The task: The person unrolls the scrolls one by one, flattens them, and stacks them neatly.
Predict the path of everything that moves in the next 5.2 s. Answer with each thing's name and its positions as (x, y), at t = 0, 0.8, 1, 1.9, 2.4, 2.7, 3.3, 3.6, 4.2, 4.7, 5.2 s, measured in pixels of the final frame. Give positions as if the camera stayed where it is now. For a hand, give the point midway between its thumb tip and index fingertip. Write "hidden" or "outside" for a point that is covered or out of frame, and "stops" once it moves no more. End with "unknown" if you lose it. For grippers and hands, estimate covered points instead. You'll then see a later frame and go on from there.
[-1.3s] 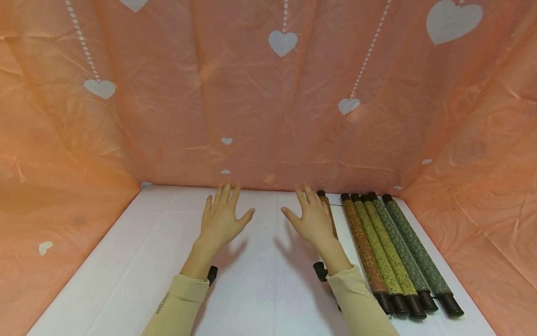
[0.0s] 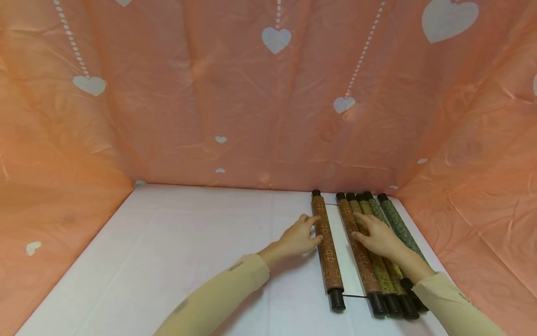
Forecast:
brown patterned scroll: (341, 245) (338, 245) (338, 246) (321, 244) (277, 253) (258, 256) (252, 261) stops
left hand: (318, 227) (332, 238) (332, 238) (315, 235) (271, 238) (253, 245) (248, 251) (246, 253) (242, 256) (240, 256) (229, 254)
right hand: (350, 223) (340, 236) (338, 235) (322, 233) (280, 239) (261, 247) (255, 253) (257, 254) (263, 258) (265, 258) (273, 258)

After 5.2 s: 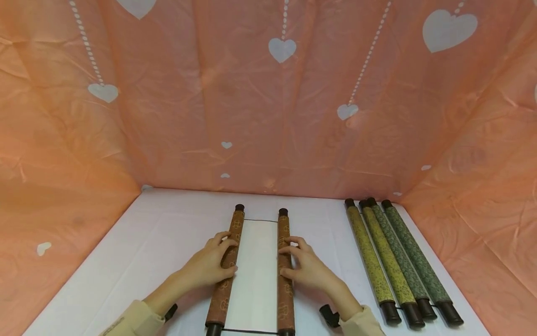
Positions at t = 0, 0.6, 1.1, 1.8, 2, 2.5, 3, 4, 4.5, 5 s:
left hand: (234, 257) (225, 256) (215, 255) (213, 262) (209, 259) (195, 258) (190, 257) (183, 258) (173, 257) (169, 256)
right hand: (277, 262) (284, 258) (294, 253) (302, 251) (304, 250) (312, 248) (316, 246) (328, 253) stops

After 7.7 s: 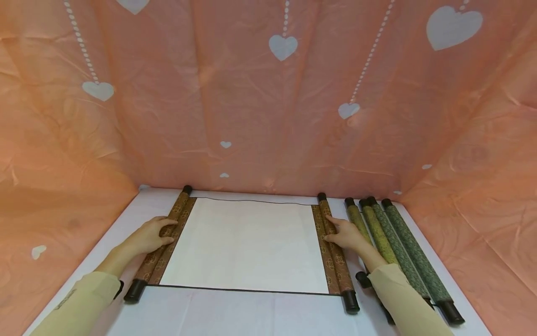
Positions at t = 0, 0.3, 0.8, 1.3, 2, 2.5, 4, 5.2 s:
yellow-green patterned scroll: (378, 252) (378, 252) (378, 252) (378, 252) (378, 252) (378, 252) (374, 238) (273, 236)
left hand: (172, 232) (174, 232) (183, 226) (229, 198) (328, 219) (358, 239) (367, 234) (270, 226)
right hand: (322, 227) (322, 227) (326, 234) (351, 222) (386, 238) (381, 245) (377, 235) (273, 235)

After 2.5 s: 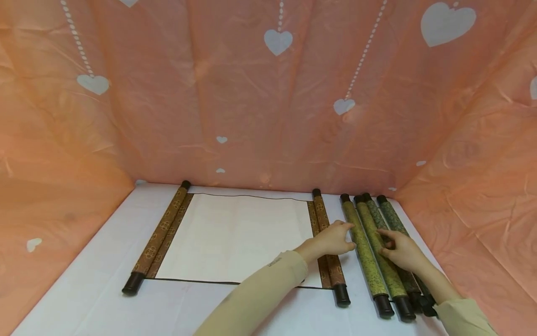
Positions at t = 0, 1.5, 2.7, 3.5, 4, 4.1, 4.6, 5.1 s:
yellow-green patterned scroll: (372, 247) (368, 233) (268, 230) stops
left hand: (352, 235) (361, 229) (265, 221) (255, 215) (260, 218) (257, 216) (247, 215) (248, 215)
right hand: (375, 240) (371, 230) (268, 230) (279, 229) (279, 225) (281, 224) (291, 223) (290, 221)

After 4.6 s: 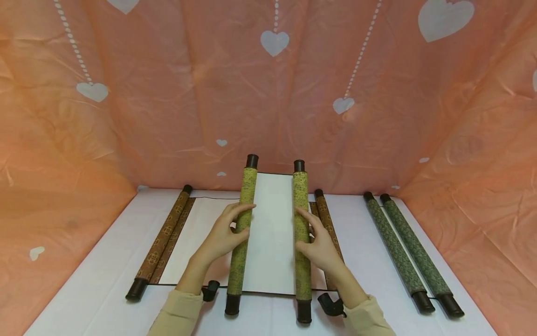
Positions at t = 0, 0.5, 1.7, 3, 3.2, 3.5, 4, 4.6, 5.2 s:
yellow-green patterned scroll: (273, 231) (273, 232) (271, 233) (270, 235) (270, 237) (268, 239) (267, 238) (266, 240) (265, 243)
left hand: (249, 217) (250, 217) (238, 209) (223, 207) (219, 207) (215, 208) (213, 209) (200, 208) (196, 208)
right hand: (293, 224) (292, 223) (305, 216) (318, 214) (320, 215) (324, 215) (322, 215) (331, 214) (331, 213)

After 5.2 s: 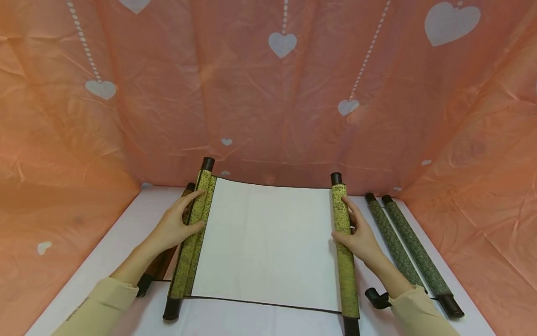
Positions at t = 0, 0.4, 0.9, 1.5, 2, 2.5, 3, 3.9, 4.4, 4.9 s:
yellow-green patterned scroll: (269, 242) (268, 243) (265, 242) (264, 242) (260, 243) (247, 239) (239, 235) stops
left hand: (201, 207) (192, 211) (189, 213) (175, 209) (169, 207) (160, 203) (156, 201) (165, 208) (167, 210) (164, 214)
right hand: (335, 213) (337, 215) (331, 216) (339, 214) (334, 213) (328, 207) (318, 203) (312, 206) (311, 207) (309, 212)

